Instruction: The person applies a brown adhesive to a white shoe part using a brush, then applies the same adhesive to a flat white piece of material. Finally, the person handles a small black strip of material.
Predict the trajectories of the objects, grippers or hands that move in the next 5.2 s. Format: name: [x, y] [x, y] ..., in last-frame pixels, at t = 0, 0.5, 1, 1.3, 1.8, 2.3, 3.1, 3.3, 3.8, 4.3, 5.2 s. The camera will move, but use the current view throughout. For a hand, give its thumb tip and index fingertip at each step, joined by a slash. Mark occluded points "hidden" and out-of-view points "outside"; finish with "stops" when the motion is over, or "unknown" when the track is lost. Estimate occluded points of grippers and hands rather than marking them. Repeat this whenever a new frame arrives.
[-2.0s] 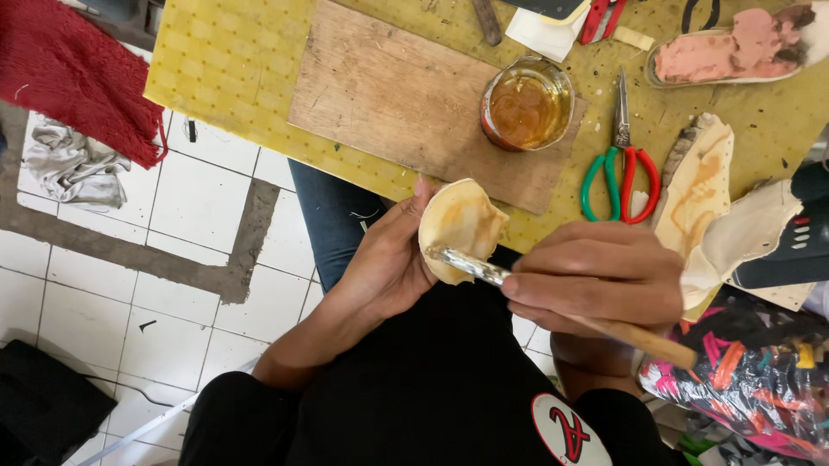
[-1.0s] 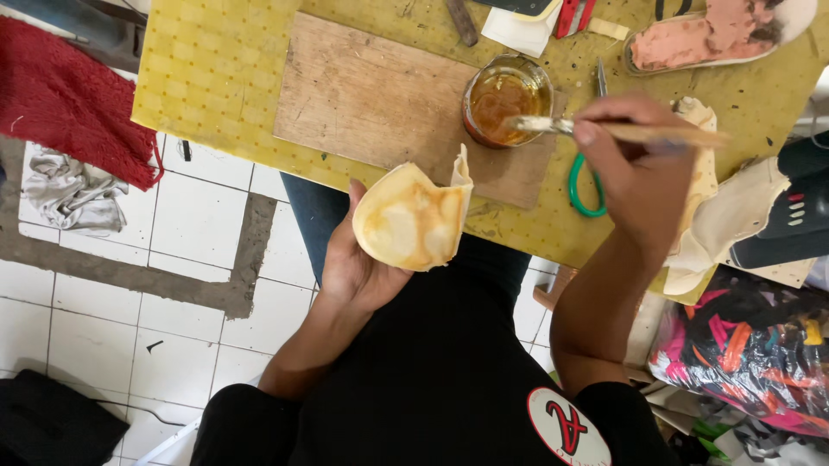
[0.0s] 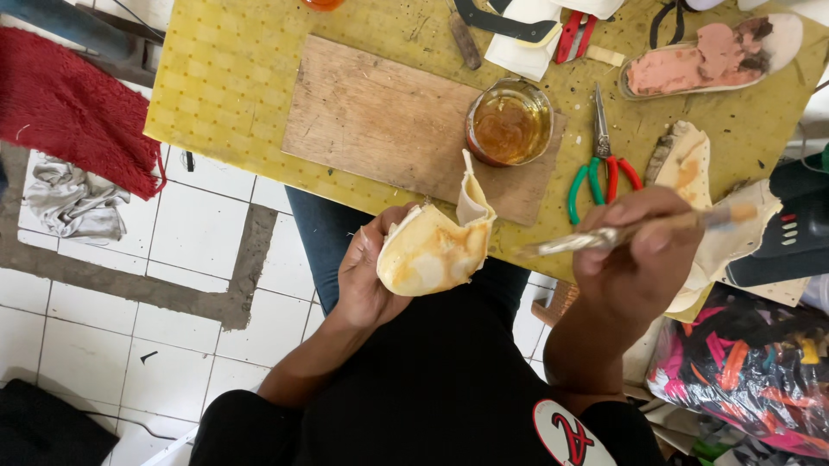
cream-white shoe upper part: [437, 243] [442, 239] [439, 244] [434, 246] [442, 245] [446, 251] [419, 237] [418, 238] [433, 237] stops
wooden-handled glue brush: [637, 233] [569, 297] [581, 286] [607, 296] [602, 301] [583, 292] [571, 128] [624, 130] [626, 244] [593, 270] [585, 299]
left hand: [373, 244]/[388, 264] [369, 226]/[397, 249] [385, 252]/[404, 255] [376, 246]/[385, 262] [382, 225]/[397, 247] [393, 232]/[404, 255] [359, 202]/[391, 214] [355, 209]/[397, 202] [369, 207]/[411, 207] [375, 211]/[415, 207] [379, 209]/[422, 207]
right hand: [644, 238]/[631, 240] [519, 294]/[527, 281] [552, 291]/[547, 258] [559, 281]/[560, 268] [541, 287]/[539, 282] [542, 293]/[538, 271] [547, 129]/[547, 126] [605, 118]/[597, 123] [592, 247]/[578, 235] [537, 263]/[532, 269] [520, 284]/[519, 275]

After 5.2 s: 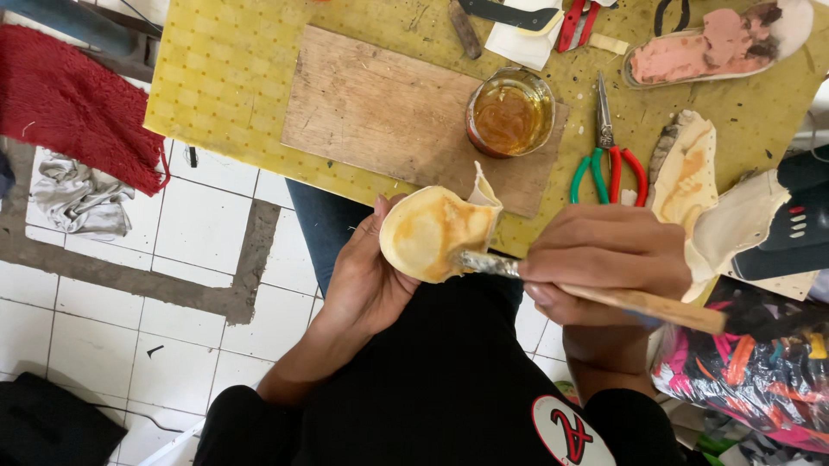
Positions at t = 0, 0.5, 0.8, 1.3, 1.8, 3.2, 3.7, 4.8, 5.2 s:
cream-white shoe upper part: [439, 230] [440, 233] [446, 235] [442, 230] [435, 226] [395, 193] [402, 234] [436, 209] [431, 206]
wooden-handled glue brush: [587, 290] [640, 256] [653, 244] [589, 250] [598, 272] [595, 131] [634, 136] [561, 332] [553, 355]
left hand: [379, 201]/[423, 199] [382, 204]/[428, 202] [391, 212]/[423, 208] [383, 205]/[419, 201] [381, 195]/[427, 196] [362, 210]/[389, 182] [383, 302]/[401, 242] [428, 291]/[425, 271] [434, 283]/[432, 274]
right hand: [520, 275]/[520, 266] [575, 235]/[575, 237] [586, 223]/[583, 220] [533, 235]/[529, 232] [536, 258]/[540, 270] [571, 120]/[564, 128] [624, 116]/[612, 141] [519, 331]/[512, 306] [513, 338]/[508, 321]

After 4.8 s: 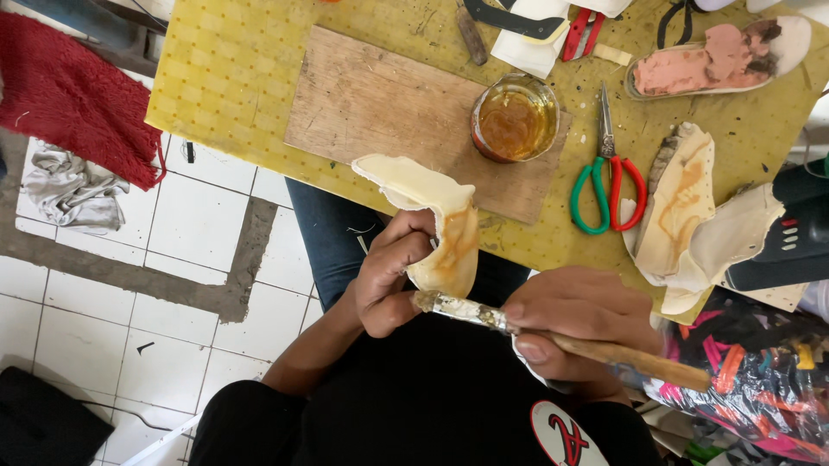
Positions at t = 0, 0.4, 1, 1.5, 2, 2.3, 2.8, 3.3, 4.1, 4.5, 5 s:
cream-white shoe upper part: [438, 214] [433, 211] [423, 210] [429, 210] [446, 222] [452, 223] [452, 233] [448, 235] [444, 232] [432, 228] [443, 265]
wooden-handled glue brush: [561, 340] [552, 363] [611, 380] [603, 363] [622, 316] [630, 333] [582, 310] [599, 275] [587, 327] [605, 329] [564, 278]
left hand: [428, 295]/[426, 275] [435, 288]/[433, 279] [437, 284]/[438, 272] [437, 289]/[438, 277] [434, 295]/[437, 271] [437, 289]/[441, 276] [420, 283]/[427, 267] [410, 277]/[417, 259] [421, 263]/[422, 233] [422, 264]/[426, 238] [397, 203]/[416, 217]
right hand: [519, 338]/[512, 313] [513, 345]/[509, 328] [568, 345]/[560, 329] [544, 336]/[542, 324] [576, 315]/[573, 281] [574, 322]/[562, 305] [541, 293]/[532, 296] [573, 261]/[558, 245] [543, 319]/[538, 299] [556, 319]/[551, 299] [534, 278]/[528, 260]

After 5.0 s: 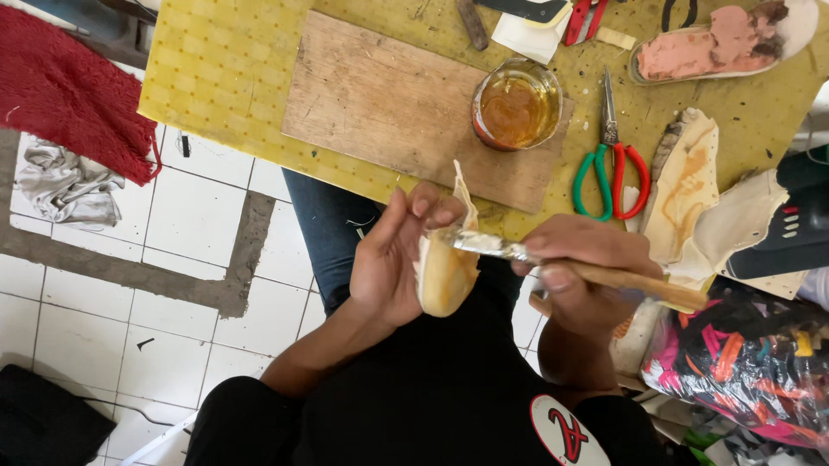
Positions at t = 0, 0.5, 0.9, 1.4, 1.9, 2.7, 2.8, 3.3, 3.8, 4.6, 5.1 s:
cream-white shoe upper part: [447, 256] [434, 259] [443, 225] [390, 206] [379, 185] [392, 185] [397, 186] [399, 187] stops
wooden-handled glue brush: [573, 267] [537, 174] [565, 146] [616, 110] [578, 133] [600, 243] [569, 256] [594, 262] [605, 232] [597, 265] [620, 228]
left hand: [400, 193]/[419, 208] [365, 208]/[387, 227] [363, 211]/[456, 210] [396, 202]/[426, 180] [381, 179]/[410, 153] [382, 186]/[406, 153] [388, 191]/[407, 156] [392, 189]/[414, 162] [380, 186]/[405, 146] [390, 203]/[398, 149] [371, 190]/[404, 141]
right hand: [542, 268]/[535, 250] [493, 204]/[524, 186] [466, 209]/[543, 167] [615, 107]/[596, 107] [563, 105]/[552, 122] [562, 235]/[571, 223] [524, 245]/[543, 232] [535, 226]/[552, 235] [571, 206]/[566, 208] [540, 240]/[547, 245] [591, 224]/[580, 215]

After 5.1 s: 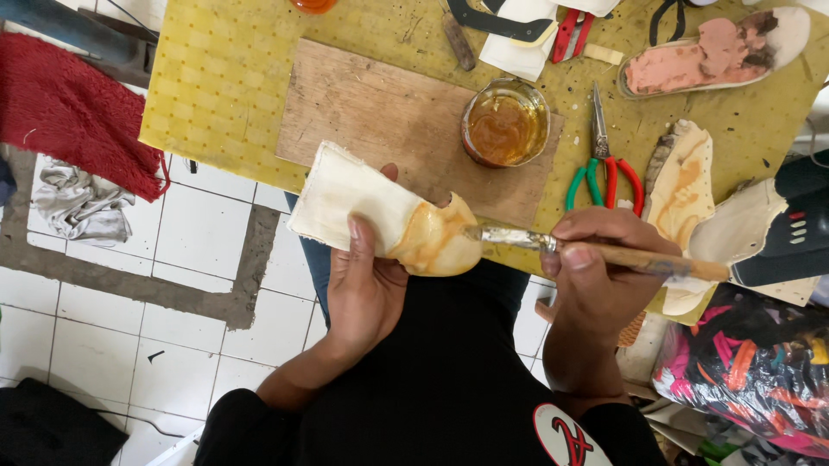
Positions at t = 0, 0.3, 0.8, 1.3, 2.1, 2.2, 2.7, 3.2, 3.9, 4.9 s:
cream-white shoe upper part: [385, 217] [390, 234] [392, 248] [401, 257] [402, 315] [405, 316] [411, 315] [407, 310] [406, 275] [391, 207]
wooden-handled glue brush: [598, 252] [598, 286] [632, 302] [629, 268] [627, 130] [655, 189] [668, 262] [651, 250] [659, 290] [544, 256]
left hand: [354, 218]/[387, 168] [357, 246]/[372, 193] [349, 255]/[382, 202] [348, 263]/[387, 217] [323, 282]/[359, 242] [333, 282]/[367, 262] [345, 291]/[378, 268] [335, 284]/[371, 266] [353, 264]/[404, 206] [353, 212]/[388, 195]
right hand: [569, 249]/[561, 238] [553, 267]/[561, 253] [596, 286]/[600, 272] [589, 255]/[584, 247] [624, 116]/[597, 121] [665, 185]/[634, 187] [651, 270]/[624, 255] [613, 255]/[594, 254] [617, 280]/[620, 280] [505, 235]/[508, 242]

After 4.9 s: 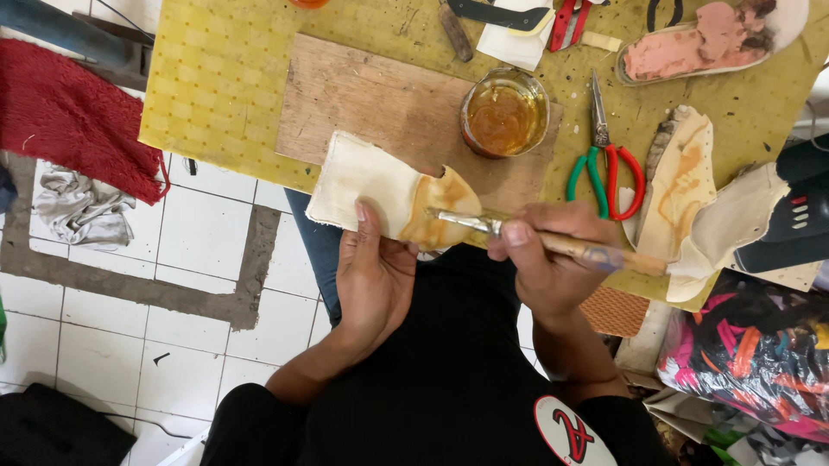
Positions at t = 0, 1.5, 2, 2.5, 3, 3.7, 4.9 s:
cream-white shoe upper part: [392, 197] [398, 198] [362, 163] [240, 58] [215, 70] stops
wooden-handled glue brush: [547, 239] [568, 182] [620, 165] [666, 207] [695, 200] outside hidden
flat white piece of material: outside outside outside outside outside hidden [350, 88]
left hand: [354, 203]/[389, 185] [362, 203]/[398, 217] [335, 161]/[361, 159] [199, 39]/[233, 20] [125, 53]/[104, 35] [273, 157]/[249, 131] [373, 126]/[358, 112]
right hand: [508, 220]/[511, 227] [525, 175]/[533, 177] [581, 151]/[580, 158] [659, 191]/[636, 189] [701, 182]/[661, 181] [576, 6]/outside [551, 113]/[525, 114]

